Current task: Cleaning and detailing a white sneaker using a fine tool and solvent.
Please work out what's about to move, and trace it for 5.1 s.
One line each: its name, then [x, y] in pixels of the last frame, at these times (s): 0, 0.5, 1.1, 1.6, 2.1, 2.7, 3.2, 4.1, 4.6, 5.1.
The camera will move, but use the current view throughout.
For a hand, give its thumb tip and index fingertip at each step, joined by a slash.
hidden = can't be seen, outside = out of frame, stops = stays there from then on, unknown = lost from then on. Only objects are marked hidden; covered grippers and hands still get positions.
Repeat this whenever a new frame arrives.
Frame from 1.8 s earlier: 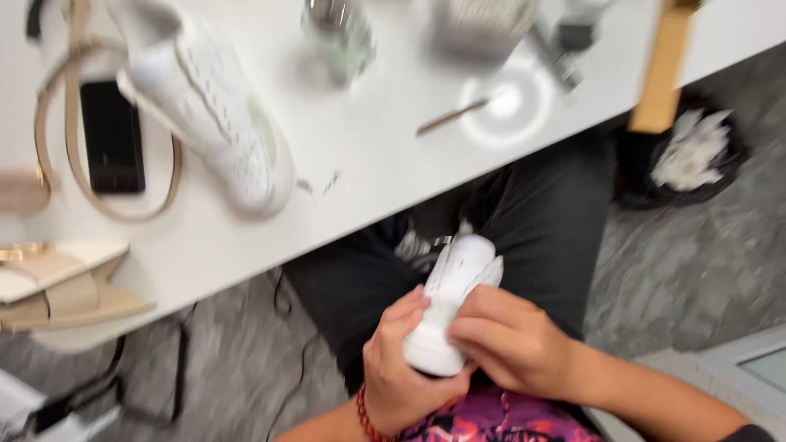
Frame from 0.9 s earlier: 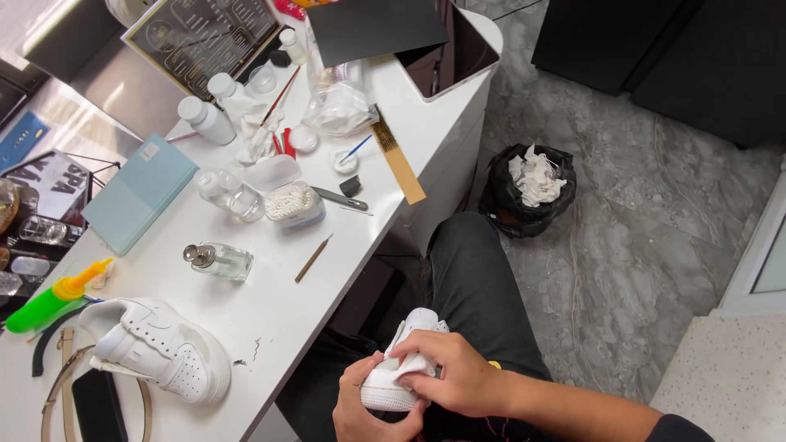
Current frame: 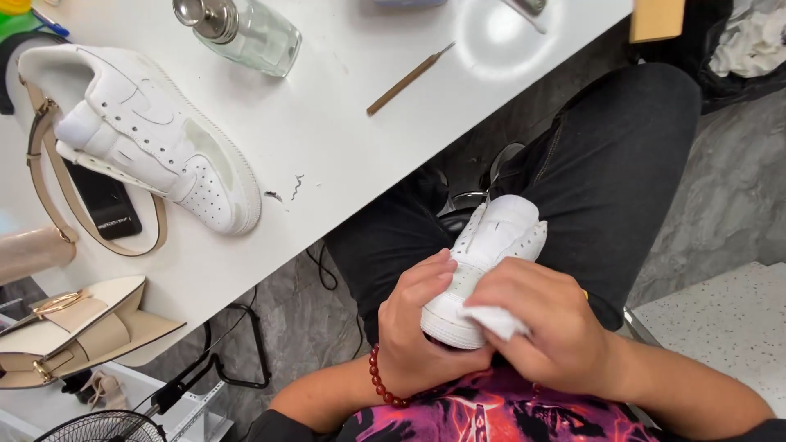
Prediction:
white cleaning wipe: [496, 320] [496, 318] [502, 329] [504, 333] [506, 333] [494, 334] [506, 334] [499, 333] [499, 335] [526, 296]
left hand: [497, 333]/[444, 273] [501, 336]/[450, 277] [508, 335]/[455, 281] [506, 339]/[457, 285] [505, 336]/[453, 283] [501, 337]/[453, 282] [503, 336]/[458, 281] [500, 338]/[456, 284] [503, 337]/[458, 283] [494, 331]/[453, 271]
right hand: [485, 319]/[477, 296] [492, 322]/[482, 298] [497, 327]/[488, 301] [501, 331]/[493, 305] [505, 336]/[490, 306] [499, 341]/[481, 305] [505, 340]/[486, 311] [492, 327]/[485, 300] [499, 336]/[483, 305] [517, 308]/[500, 290]

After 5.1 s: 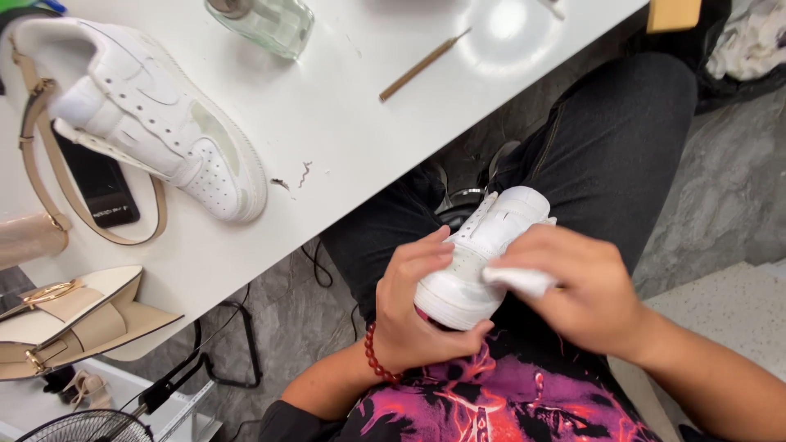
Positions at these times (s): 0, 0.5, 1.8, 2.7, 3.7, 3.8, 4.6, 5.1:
white sneaker: [481, 255] [427, 281] [339, 306] [346, 310] stops
white cleaning wipe: [519, 280] [537, 265] [393, 212] [390, 275] [416, 288] [415, 291] [408, 269] [416, 276]
left hand: [490, 316]/[446, 256] [387, 315]/[367, 214] [266, 305]/[243, 237] [351, 294]/[353, 280] [382, 293]/[369, 277] [378, 294]/[364, 274] [397, 285]/[371, 242] [414, 295]/[392, 248]
right hand: [512, 292]/[493, 274] [533, 274]/[515, 251] [417, 212]/[387, 192] [439, 256]/[425, 247] [437, 272]/[428, 254] [439, 274]/[427, 252] [424, 305]/[418, 269] [429, 293]/[428, 285]

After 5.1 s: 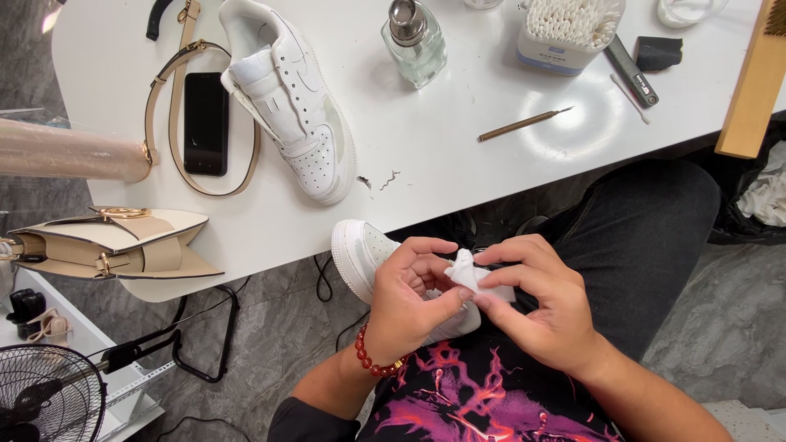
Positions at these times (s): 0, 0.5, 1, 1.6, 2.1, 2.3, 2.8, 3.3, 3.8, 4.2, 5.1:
white cleaning wipe: [473, 275] [480, 274] [476, 284] [488, 263] [503, 262] [499, 273] [513, 291] [466, 266] [471, 246] [467, 254] [469, 243]
left hand: [464, 294]/[453, 249] [453, 287]/[445, 243] [439, 285]/[431, 244] [449, 273]/[441, 249] [411, 268]/[398, 237] [422, 283]/[417, 237] [483, 320]/[487, 248] [453, 284]/[432, 212] [444, 269]/[445, 250] [448, 281]/[442, 259] [462, 252]/[456, 229]
right hand: [485, 290]/[487, 283] [510, 270]/[502, 273] [521, 269]/[512, 264] [544, 271]/[533, 266] [611, 252]/[587, 248] [598, 238]/[560, 226] [511, 267]/[508, 229] [545, 276]/[540, 245] [519, 288]/[519, 264] [504, 290]/[513, 264] [513, 243]/[500, 223]

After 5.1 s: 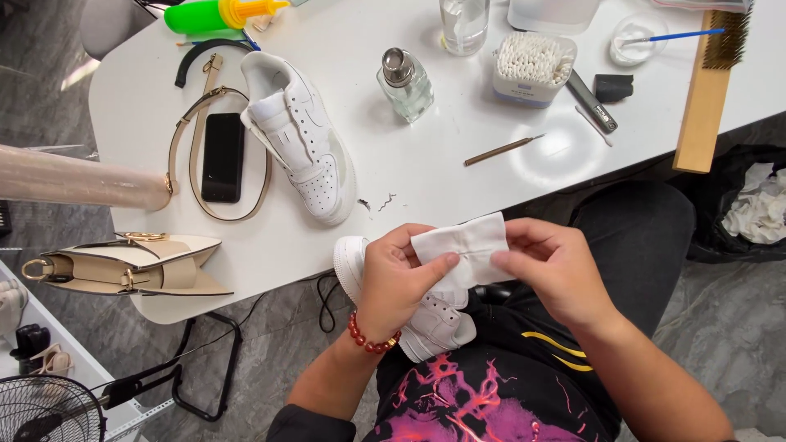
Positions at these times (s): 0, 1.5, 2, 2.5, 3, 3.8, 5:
white cleaning wipe: [462, 249] [475, 276] [468, 280] [475, 282] [464, 279] [420, 59] [442, 61]
left hand: [455, 256]/[450, 236] [468, 280]/[461, 247] [459, 264]/[452, 251] [479, 310]/[471, 267] [460, 289]/[456, 274] [409, 90]/[398, 59] [409, 94]/[404, 68]
right hand: [501, 249]/[489, 233] [489, 273]/[482, 263] [485, 307]/[475, 298] [469, 301]/[480, 272] [476, 295]/[465, 258] [431, 63]/[424, 42] [445, 65]/[442, 48]

